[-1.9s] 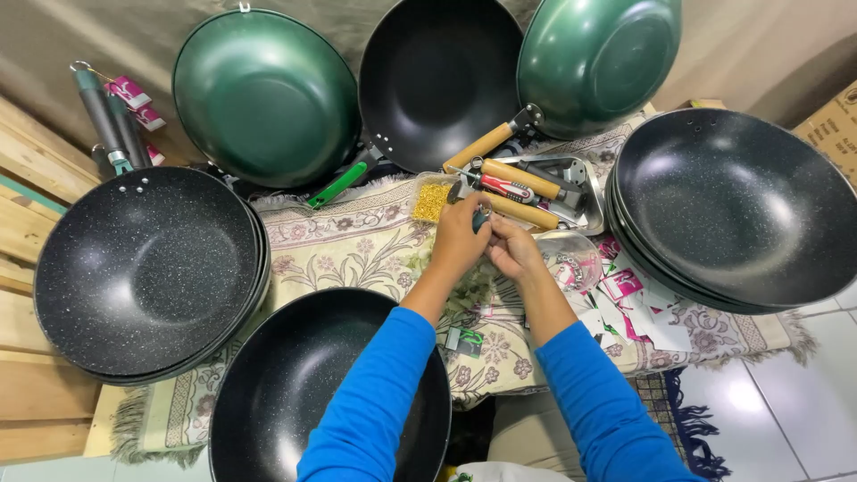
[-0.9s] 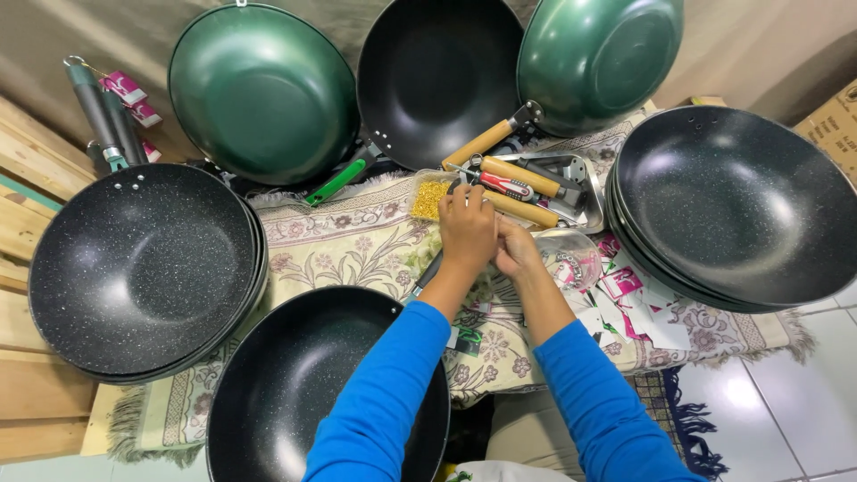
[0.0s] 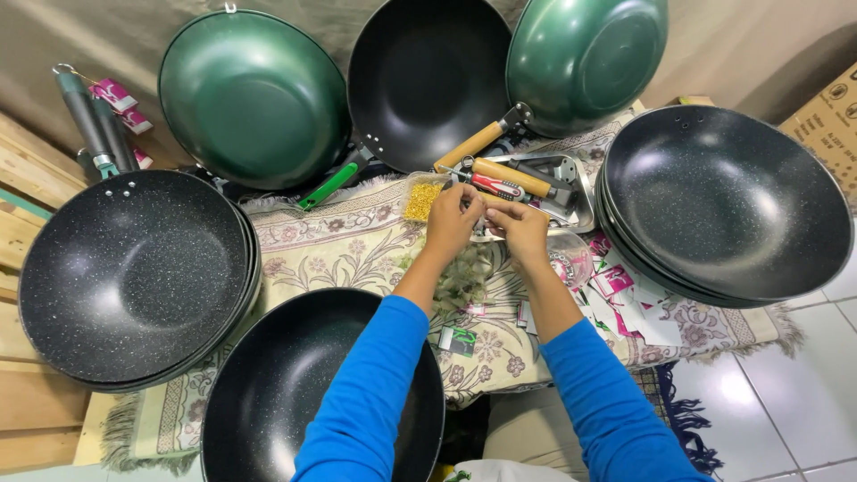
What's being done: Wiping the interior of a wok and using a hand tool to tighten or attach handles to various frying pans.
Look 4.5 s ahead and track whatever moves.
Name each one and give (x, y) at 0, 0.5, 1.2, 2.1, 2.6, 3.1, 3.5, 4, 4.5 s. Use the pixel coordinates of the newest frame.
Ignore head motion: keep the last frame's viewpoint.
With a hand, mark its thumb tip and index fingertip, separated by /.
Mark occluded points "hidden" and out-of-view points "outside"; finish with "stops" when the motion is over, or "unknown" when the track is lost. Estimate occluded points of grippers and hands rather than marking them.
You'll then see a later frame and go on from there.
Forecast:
right hand: (488, 212)/(490, 205) (497, 222)/(496, 218) (487, 208)/(491, 205) (483, 206)/(489, 190) (486, 217)/(479, 189) (486, 219)/(484, 196) (483, 217)/(486, 209) (484, 216)/(487, 210) (489, 223)/(492, 213)

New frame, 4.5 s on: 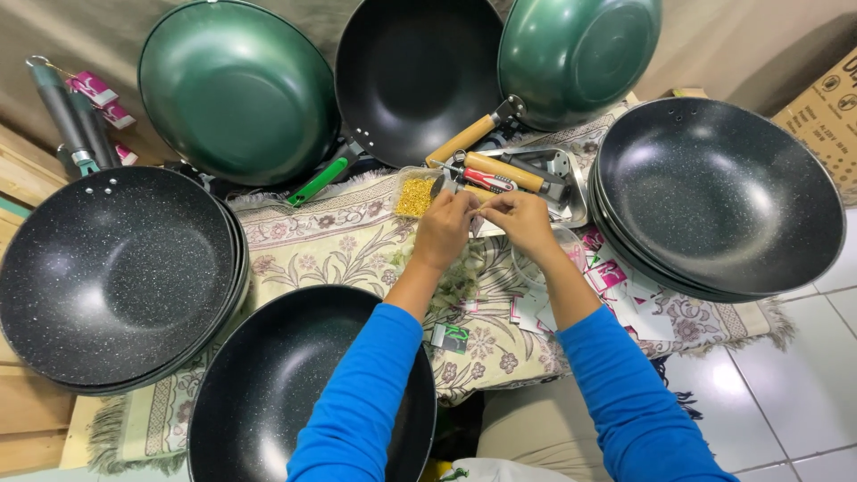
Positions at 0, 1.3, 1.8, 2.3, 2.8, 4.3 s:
black speckled wok with green exterior and dark handle: (311, 394) (311, 394) (311, 394) (311, 394) (315, 399) (321, 410)
crumpled greenish-white rag: (454, 278) (454, 278) (454, 278) (454, 278) (423, 256) (384, 262)
pink hang tag with string loop: (475, 222) (481, 221) (478, 225) (478, 229) (447, 232) (447, 232)
left hand: (478, 208)/(473, 208) (477, 210)/(475, 202) (472, 211)/(466, 197) (464, 212)/(452, 183) (426, 291)/(405, 274) (409, 271)/(399, 283)
right hand: (484, 217)/(486, 208) (481, 207)/(482, 206) (477, 204)/(478, 204) (489, 197)/(485, 187) (437, 274)/(450, 255) (378, 263)/(406, 252)

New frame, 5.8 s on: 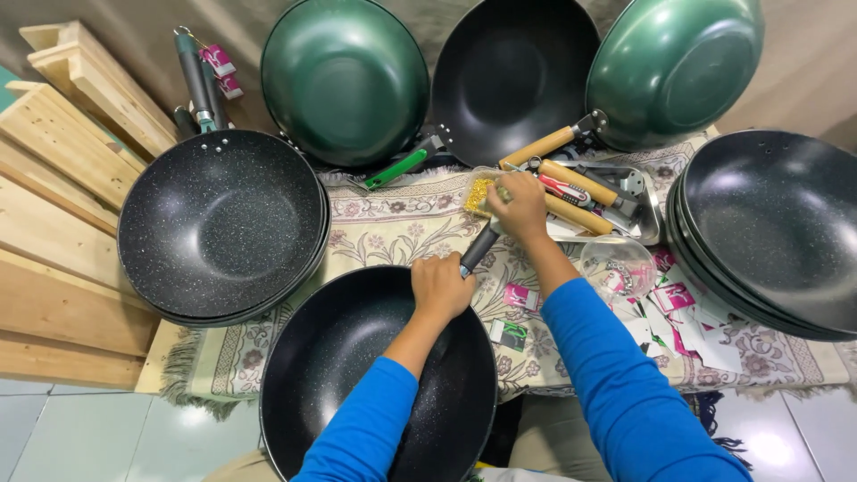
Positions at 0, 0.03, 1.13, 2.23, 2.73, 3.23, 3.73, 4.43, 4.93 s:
black speckled wok with green exterior and dark handle: (379, 376) (379, 376) (378, 377) (378, 376) (377, 380) (385, 376) (431, 315) (436, 305) (439, 305)
crumpled greenish-white rag: (495, 198) (496, 196) (458, 238) (488, 191) (470, 229) (472, 243) (513, 200) (487, 208) (503, 219)
pink hang tag with string loop: (544, 221) (544, 221) (544, 221) (544, 221) (544, 221) (544, 221) (579, 191) (570, 191) (570, 191)
left hand: (471, 275)/(457, 264) (471, 275)/(457, 264) (464, 279)/(453, 278) (470, 275)/(458, 264) (470, 278)/(457, 268) (476, 281)/(461, 272) (427, 260)/(421, 215) (362, 247)/(360, 231) (367, 246)/(364, 235)
right hand: (487, 187)/(496, 192) (490, 183)/(499, 187) (442, 229)/(459, 238) (484, 187)/(496, 194) (457, 221)/(472, 225) (458, 241)/(473, 235) (501, 193)/(518, 188) (475, 211)/(484, 198) (495, 244)/(472, 214)

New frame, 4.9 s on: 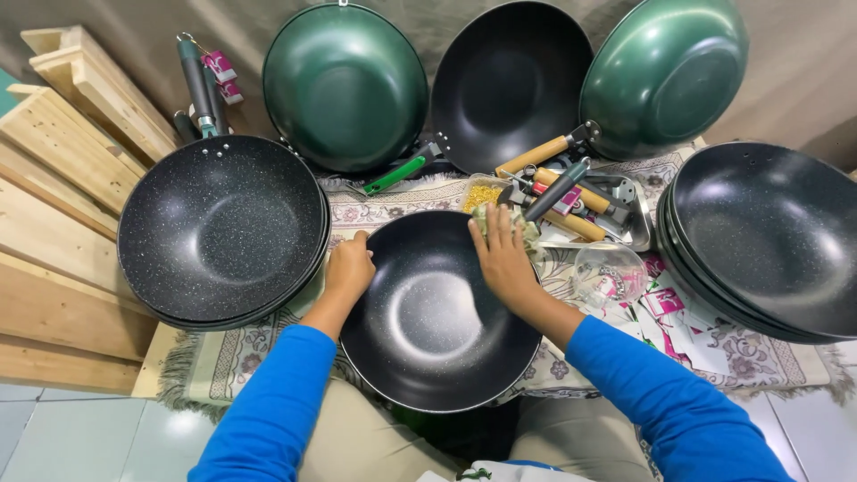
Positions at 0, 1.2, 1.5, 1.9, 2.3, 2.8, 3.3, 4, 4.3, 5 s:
crumpled greenish-white rag: (503, 225) (445, 227) (429, 237) (399, 258) (404, 330) (420, 313) (451, 286) (401, 267) (434, 262) (413, 314)
left hand: (367, 252)/(364, 241) (369, 251)/(366, 239) (373, 245)/(368, 237) (397, 252)/(382, 225) (392, 272)/(381, 223) (390, 270)/(383, 222) (389, 273)/(382, 223) (385, 266)/(381, 222) (386, 267)/(380, 221) (385, 274)/(380, 222)
right hand: (494, 249)/(472, 220) (449, 227)/(441, 216) (433, 252)/(428, 221) (406, 299)/(395, 269) (409, 343)/(385, 328) (421, 314)/(401, 303) (452, 287)/(434, 267) (410, 291)/(394, 272) (435, 277)/(432, 252) (411, 330)/(399, 301)

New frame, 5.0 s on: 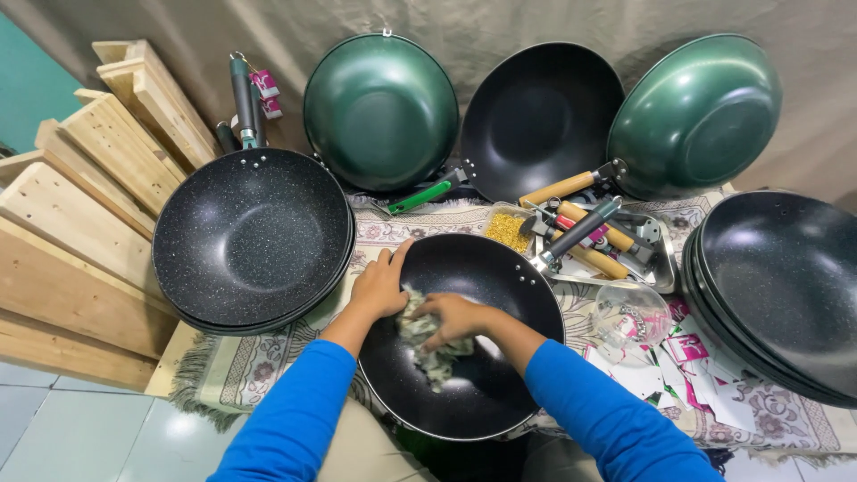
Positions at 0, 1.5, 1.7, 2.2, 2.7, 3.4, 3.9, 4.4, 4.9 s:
crumpled greenish-white rag: (430, 336) (454, 308) (421, 296) (414, 310) (406, 349) (505, 376) (476, 264) (491, 270) (500, 374)
pink hang tag with string loop: (596, 232) (596, 232) (596, 232) (596, 232) (596, 232) (596, 232) (590, 216) stops
left hand: (406, 293)/(406, 242) (406, 294)/(407, 241) (402, 288)/(407, 242) (397, 284)/(407, 244) (385, 292)/(405, 241) (386, 286)/(407, 239) (384, 295)/(402, 242) stops
right hand: (427, 352)/(416, 321) (450, 315)/(443, 287) (429, 326)/(417, 285) (418, 352)/(398, 306) (437, 386)/(397, 368) (520, 391)/(503, 377) (497, 293)/(483, 271) (502, 294)/(498, 279) (495, 378)/(482, 369)

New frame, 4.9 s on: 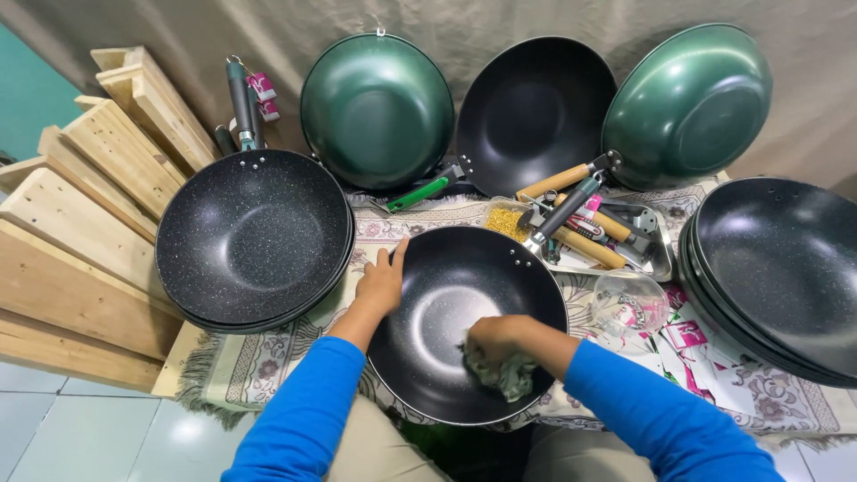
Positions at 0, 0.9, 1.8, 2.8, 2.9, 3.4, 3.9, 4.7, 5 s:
black speckled wok with green exterior and dark handle: (466, 325) (466, 326) (466, 325) (467, 326) (469, 326) (470, 328) (489, 318) (483, 271) (468, 248)
crumpled greenish-white rag: (501, 368) (460, 246) (414, 322) (529, 236) (549, 226) (558, 226) (574, 187) (448, 139) (518, 120)
pink hang tag with string loop: (589, 205) (586, 207) (585, 206) (586, 206) (589, 205) (601, 206) (700, 130) (439, 50) (384, 40)
left hand: (383, 292)/(401, 240) (383, 293)/(401, 241) (392, 321)/(404, 241) (396, 321)/(386, 249) (398, 318)/(389, 252) (405, 305)/(394, 255) (451, 287)/(426, 226) (471, 224)/(433, 188) (438, 207)/(414, 166)
right hand: (496, 372)/(483, 363) (464, 261)/(463, 243) (432, 366)/(414, 341) (537, 240)/(539, 222) (563, 226)/(575, 216) (560, 221)/(554, 221) (560, 196)/(574, 181) (463, 168)/(469, 103) (527, 137)/(548, 108)

